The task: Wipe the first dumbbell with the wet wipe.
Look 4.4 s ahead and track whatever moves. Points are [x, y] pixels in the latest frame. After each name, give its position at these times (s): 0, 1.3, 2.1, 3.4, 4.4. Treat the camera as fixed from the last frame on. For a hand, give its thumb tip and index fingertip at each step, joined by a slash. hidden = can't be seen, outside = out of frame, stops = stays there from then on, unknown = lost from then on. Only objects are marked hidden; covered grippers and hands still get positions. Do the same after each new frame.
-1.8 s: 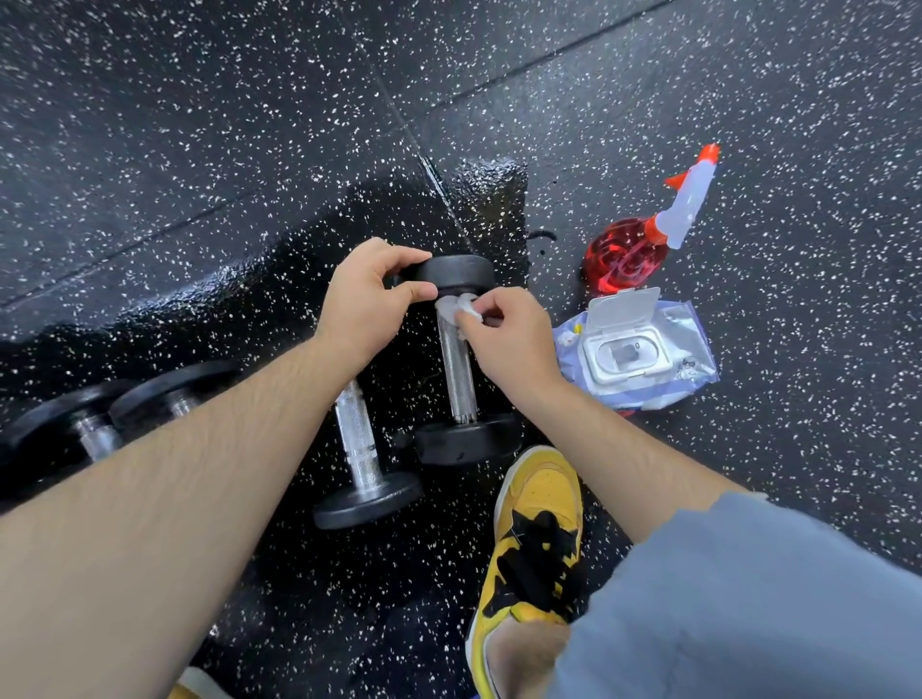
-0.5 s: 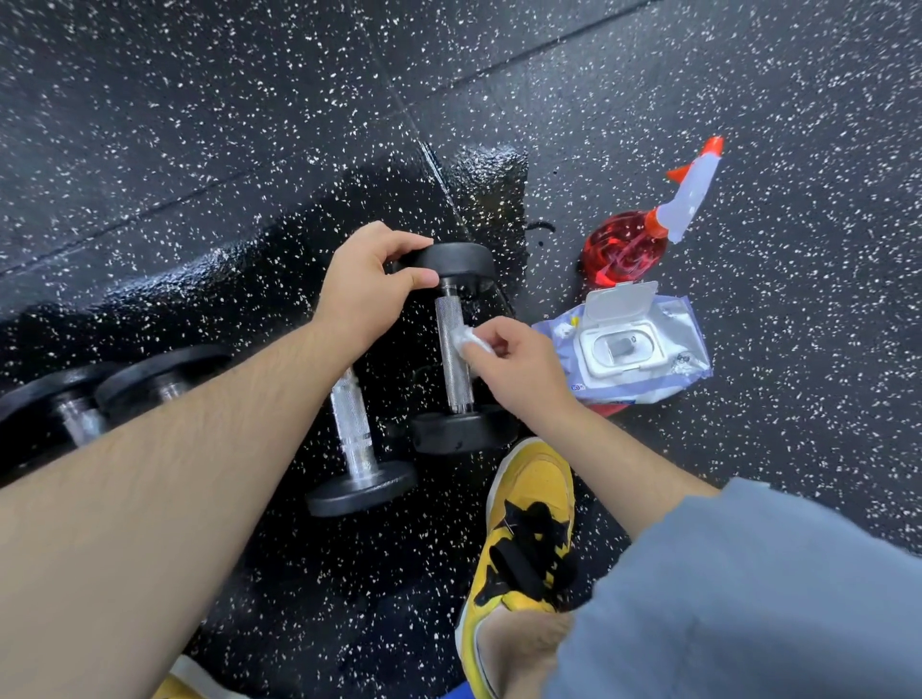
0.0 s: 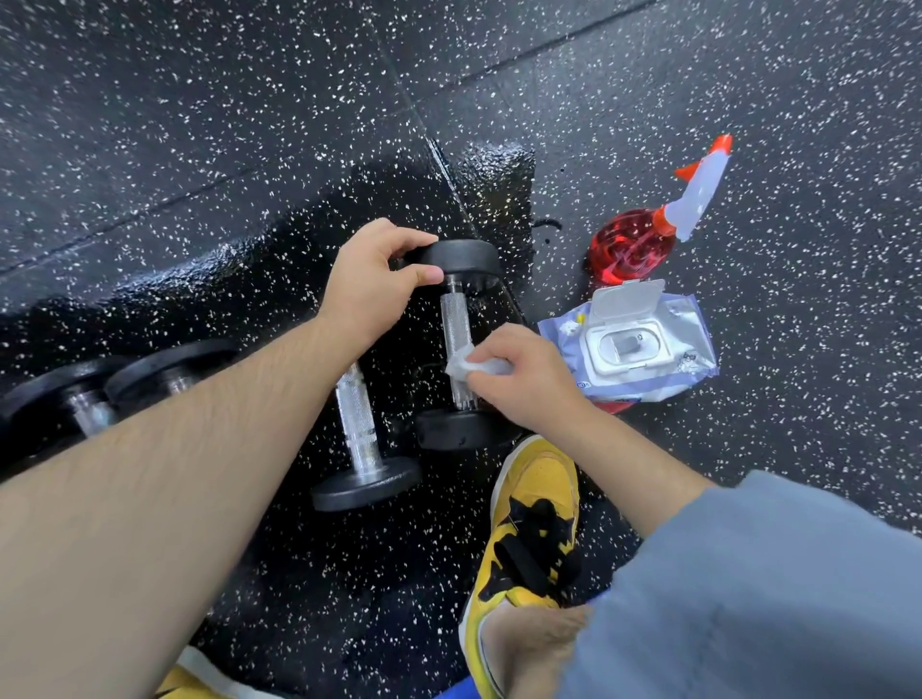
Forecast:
white wet wipe: [470, 365] [467, 374] [437, 301] [444, 309] [429, 309]
small black dumbbell with chrome handle: [460, 349] [440, 354] stops
left hand: [438, 271]/[437, 236] [429, 255]/[434, 239] [397, 283]/[401, 242] [399, 280]/[404, 245] [405, 280]/[410, 243]
right hand: [465, 377]/[467, 375] [409, 349]/[431, 351] [434, 307]/[430, 309] [438, 311]/[438, 300] [442, 325]/[437, 327]

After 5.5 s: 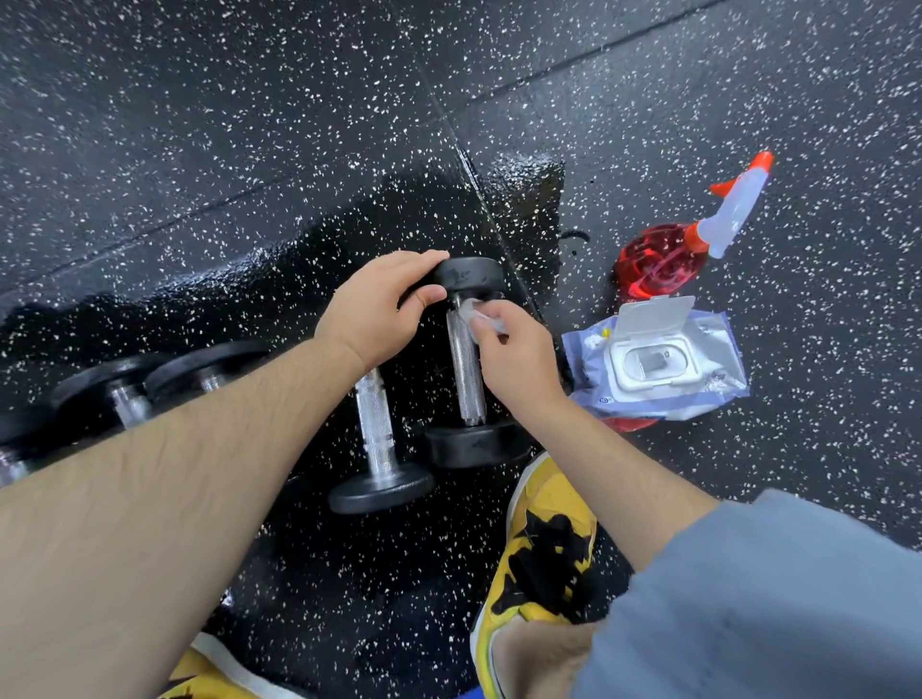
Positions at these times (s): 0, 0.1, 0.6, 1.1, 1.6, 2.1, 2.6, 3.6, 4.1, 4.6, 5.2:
white wet wipe: [477, 316] [480, 333] [471, 326] [438, 320] [449, 352] [454, 338] [477, 367] [480, 365] [479, 355] [439, 366] [442, 377]
right hand: [478, 316]/[470, 313] [479, 331]/[472, 329] [480, 341]/[470, 332] [458, 352]/[447, 347] [474, 381]/[459, 391] [484, 363]/[465, 357] [474, 374]/[482, 373] [496, 364]/[481, 359] [482, 363]/[471, 353] [465, 383]/[448, 388] [462, 377]/[441, 393]

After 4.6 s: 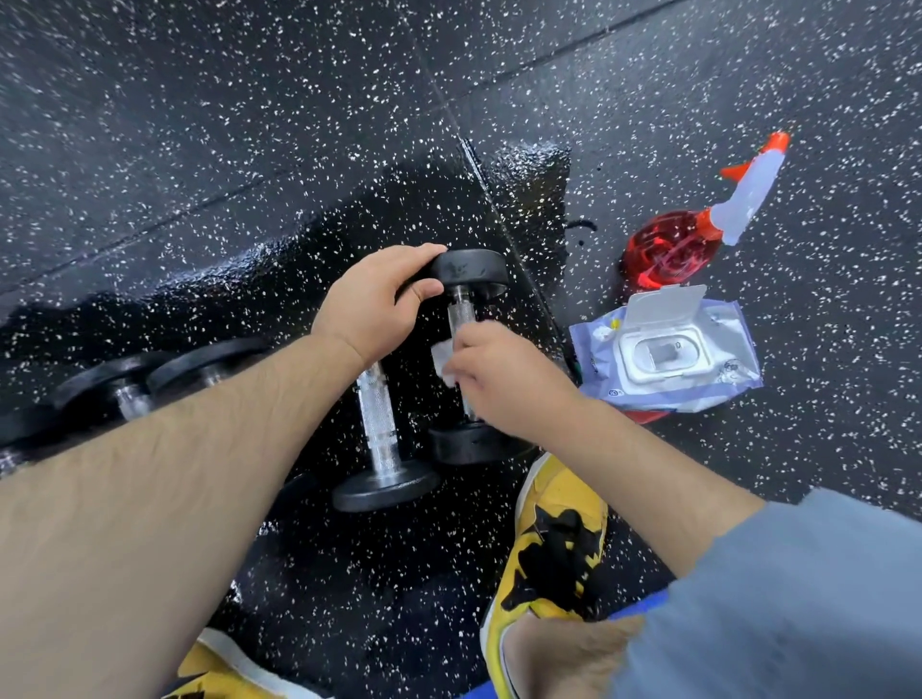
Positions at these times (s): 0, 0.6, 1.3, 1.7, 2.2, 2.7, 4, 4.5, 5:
white wet wipe: [445, 360] [448, 371] [492, 356] [466, 376] [453, 382] [467, 406] hidden [495, 395] [512, 358]
right hand: [471, 377]/[455, 383] [469, 372]/[447, 388] [505, 360]/[499, 354] [486, 386]/[468, 385] [469, 371]/[451, 377] [504, 399]/[471, 416] [442, 365]/[499, 370] [455, 362]/[507, 364] [484, 358]/[485, 358]

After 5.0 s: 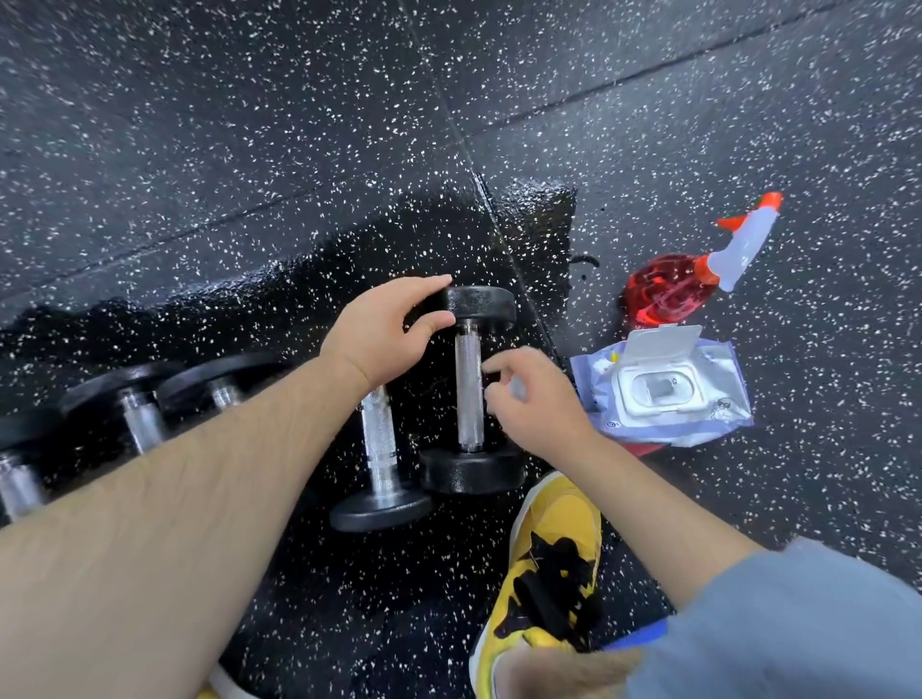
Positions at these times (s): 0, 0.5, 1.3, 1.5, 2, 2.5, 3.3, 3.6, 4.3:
white wet wipe: [516, 386] [453, 333] [464, 337] [461, 338] [483, 342] [458, 366] [448, 380] [476, 361] [465, 369]
left hand: [443, 309]/[446, 274] [437, 308]/[447, 282] [454, 315]/[451, 284] [448, 314]/[447, 290] [441, 316]/[439, 296] stops
right hand: [489, 385]/[490, 384] [462, 357]/[460, 344] [488, 348]/[480, 347] [488, 353]/[476, 348] [483, 348]/[491, 336] [481, 372]/[472, 364] [469, 382]/[453, 370] [490, 354]/[475, 352] [487, 370]/[465, 353]

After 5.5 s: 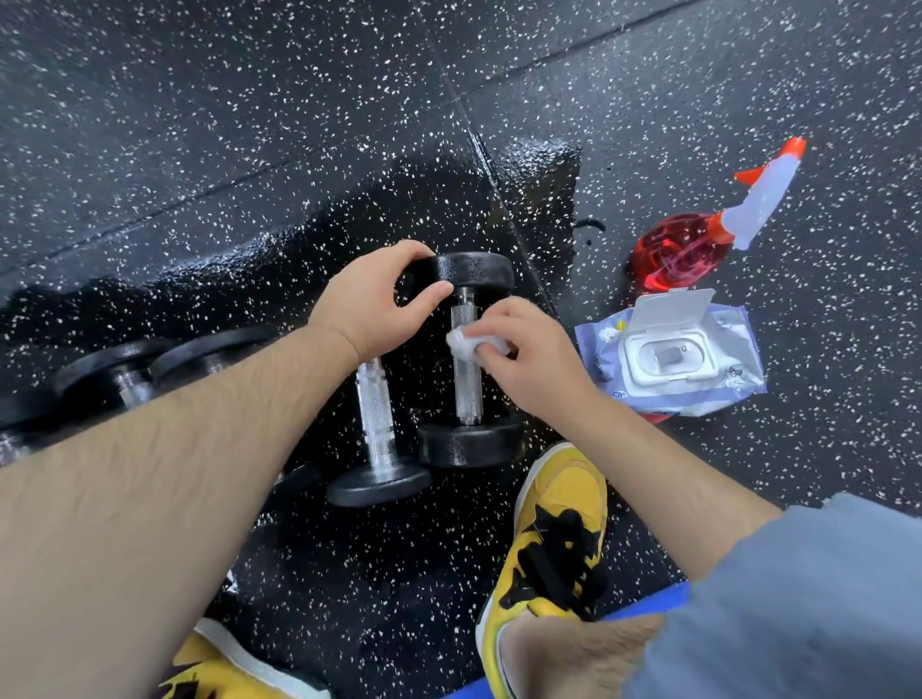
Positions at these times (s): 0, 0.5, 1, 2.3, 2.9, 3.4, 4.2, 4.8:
white wet wipe: [470, 343] [465, 411] [468, 410] [494, 401] [464, 397] [474, 324] [493, 277] [501, 303]
left hand: [444, 283]/[435, 264] [444, 284]/[436, 266] [444, 283]/[435, 266] [440, 283]/[434, 267] [442, 283]/[432, 266] [436, 269]/[420, 230] [443, 262]/[438, 301] [452, 259]/[445, 279]
right hand: [488, 346]/[465, 337] [481, 402]/[458, 406] [498, 402]/[508, 425] [516, 390]/[512, 397] [480, 389]/[482, 394] [499, 325]/[502, 324] [556, 283]/[542, 292] [585, 247]/[585, 257]

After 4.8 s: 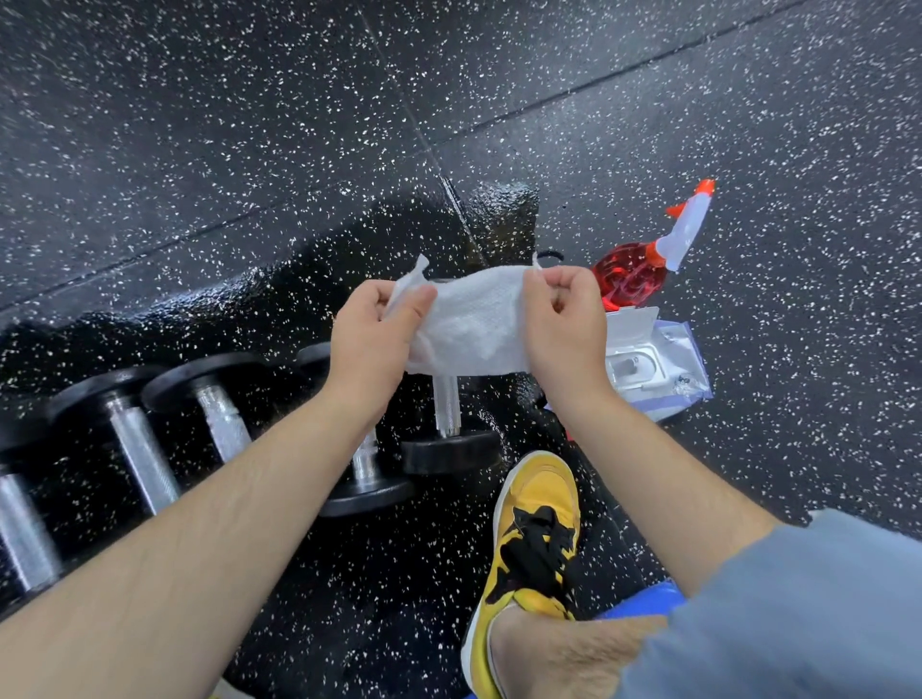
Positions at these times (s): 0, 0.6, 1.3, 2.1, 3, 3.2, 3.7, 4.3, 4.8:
white wet wipe: [468, 320] [452, 339] [449, 375] [436, 333] [465, 332] [470, 335] [471, 326] [462, 337] [464, 333]
small black dumbbell with chrome handle: [445, 383] [445, 383] [445, 383] [445, 383] [465, 374] [470, 373] stops
left hand: [424, 283]/[419, 301] [442, 315]/[450, 313] [433, 363]/[430, 359] [435, 350]/[443, 357] [466, 324]/[458, 356] [453, 324]/[467, 350] [460, 332]/[459, 355] [448, 348]/[451, 342] [452, 342]/[452, 349]
right hand: [538, 270]/[538, 279] [464, 326]/[465, 334] [465, 345]/[459, 365] [458, 336]/[474, 334] [480, 343]/[481, 370] [484, 343]/[485, 367] [478, 329]/[491, 337] [472, 315]/[462, 343] [461, 321]/[472, 349]

